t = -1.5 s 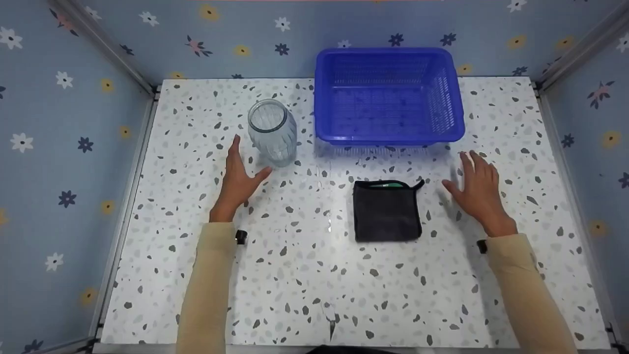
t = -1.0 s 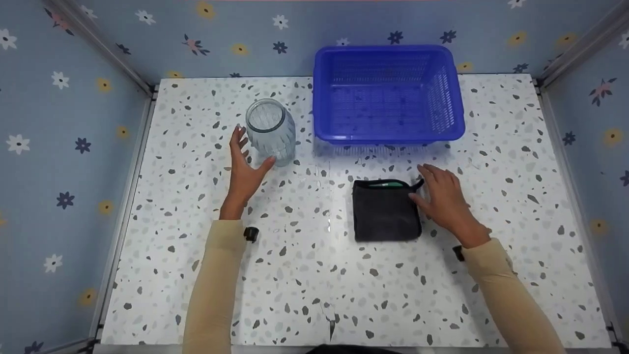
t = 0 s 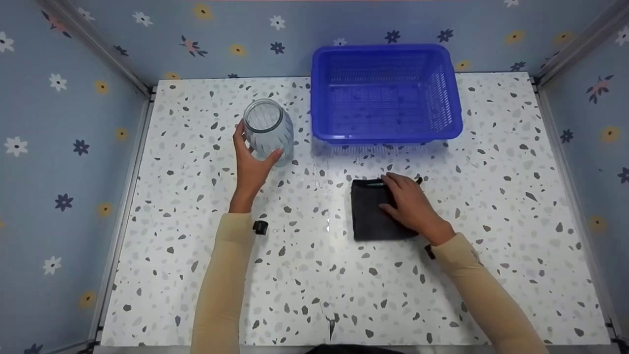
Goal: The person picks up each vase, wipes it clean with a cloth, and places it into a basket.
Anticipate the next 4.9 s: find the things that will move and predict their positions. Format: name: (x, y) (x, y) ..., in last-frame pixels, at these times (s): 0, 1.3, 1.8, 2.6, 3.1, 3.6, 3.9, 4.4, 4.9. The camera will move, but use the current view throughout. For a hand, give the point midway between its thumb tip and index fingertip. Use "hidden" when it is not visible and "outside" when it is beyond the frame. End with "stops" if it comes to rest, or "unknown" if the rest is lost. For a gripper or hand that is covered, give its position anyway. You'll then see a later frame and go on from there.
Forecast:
clear ribbed glass vase: (268, 133) (277, 136) (284, 138) (298, 145) (307, 152) (313, 159) stops
dark gray folded cloth: (383, 210) (383, 211) (381, 211) (377, 210) (358, 186) (365, 161) (358, 159) (349, 156) (346, 159)
left hand: (256, 130) (265, 133) (273, 135) (287, 142) (296, 149) (303, 157) stops
right hand: (374, 185) (374, 186) (354, 183) (357, 182) (370, 166) (383, 135) (376, 134) (347, 133) (342, 144)

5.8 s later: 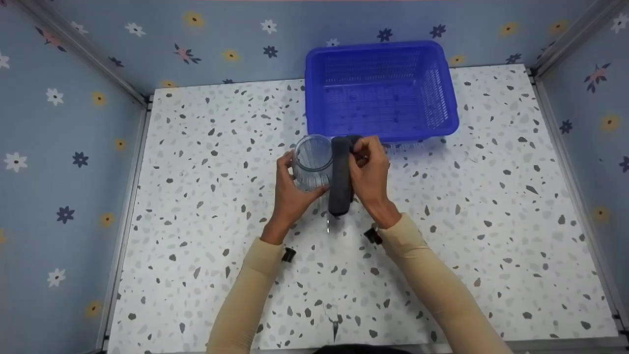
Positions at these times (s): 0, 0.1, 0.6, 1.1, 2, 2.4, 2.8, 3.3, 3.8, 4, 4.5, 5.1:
clear ribbed glass vase: (313, 164) (313, 164) (313, 164) (316, 164) (325, 168) (337, 170) (350, 171) (355, 172) stops
dark gray folded cloth: (341, 175) (341, 175) (339, 173) (344, 165) (355, 170) (365, 172) (378, 173) (384, 173) (384, 176) (384, 176) (383, 183) (378, 193)
left hand: (305, 165) (305, 165) (304, 165) (303, 156) (316, 161) (327, 162) (339, 162) (346, 164) stops
right hand: (345, 147) (343, 151) (336, 166) (341, 153) (348, 154) (359, 156) (374, 157) (380, 159) (379, 161) (380, 162) (382, 165) (378, 172)

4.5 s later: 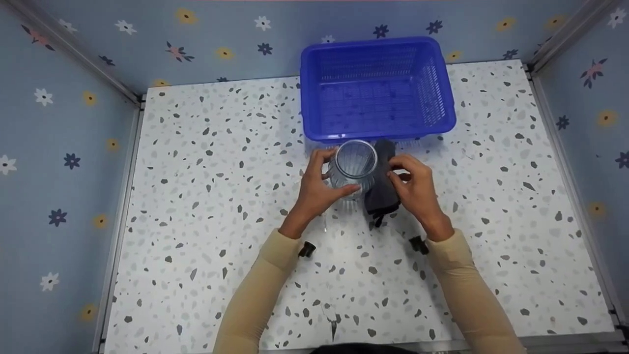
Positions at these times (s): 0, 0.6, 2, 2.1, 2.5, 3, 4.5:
dark gray folded cloth: (380, 182) (376, 192) (378, 187) (380, 183) (384, 174) (384, 174) (373, 202)
right hand: (379, 163) (375, 171) (377, 166) (378, 163) (376, 156) (377, 159) (370, 175)

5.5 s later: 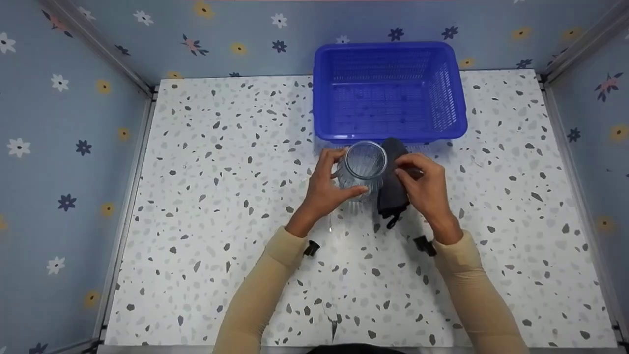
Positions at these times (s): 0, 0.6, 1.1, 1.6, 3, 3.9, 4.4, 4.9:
dark gray folded cloth: (392, 179) (391, 179) (389, 183) (380, 199) (391, 181) (389, 182) (380, 199) (378, 207)
right hand: (386, 161) (385, 159) (388, 164) (380, 174) (388, 161) (387, 162) (381, 173) (376, 178)

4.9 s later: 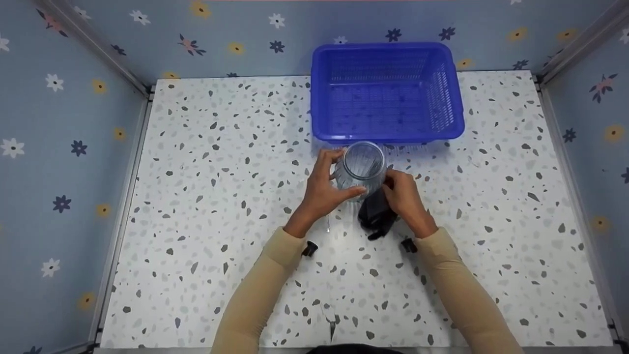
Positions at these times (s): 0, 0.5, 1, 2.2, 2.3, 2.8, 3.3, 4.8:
dark gray folded cloth: (376, 207) (378, 202) (387, 183) (387, 182) (387, 182) (378, 198) (376, 207) (389, 176)
right hand: (374, 179) (377, 174) (386, 163) (386, 165) (386, 167) (377, 176) (374, 180) (385, 159)

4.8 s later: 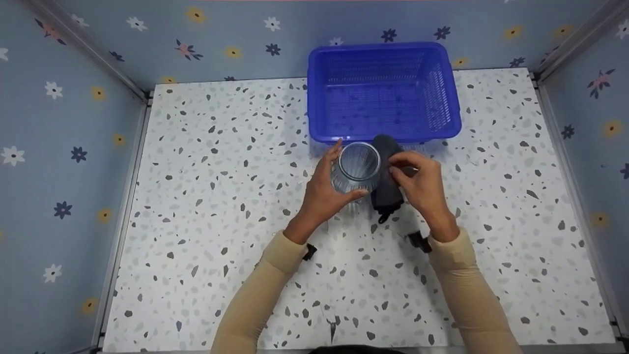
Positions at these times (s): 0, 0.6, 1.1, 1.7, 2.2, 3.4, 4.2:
dark gray folded cloth: (386, 176) (383, 178) (378, 182) (378, 181) (374, 192) (370, 202) (380, 183)
right hand: (382, 160) (378, 163) (375, 165) (374, 164) (377, 173) (371, 179) (374, 163)

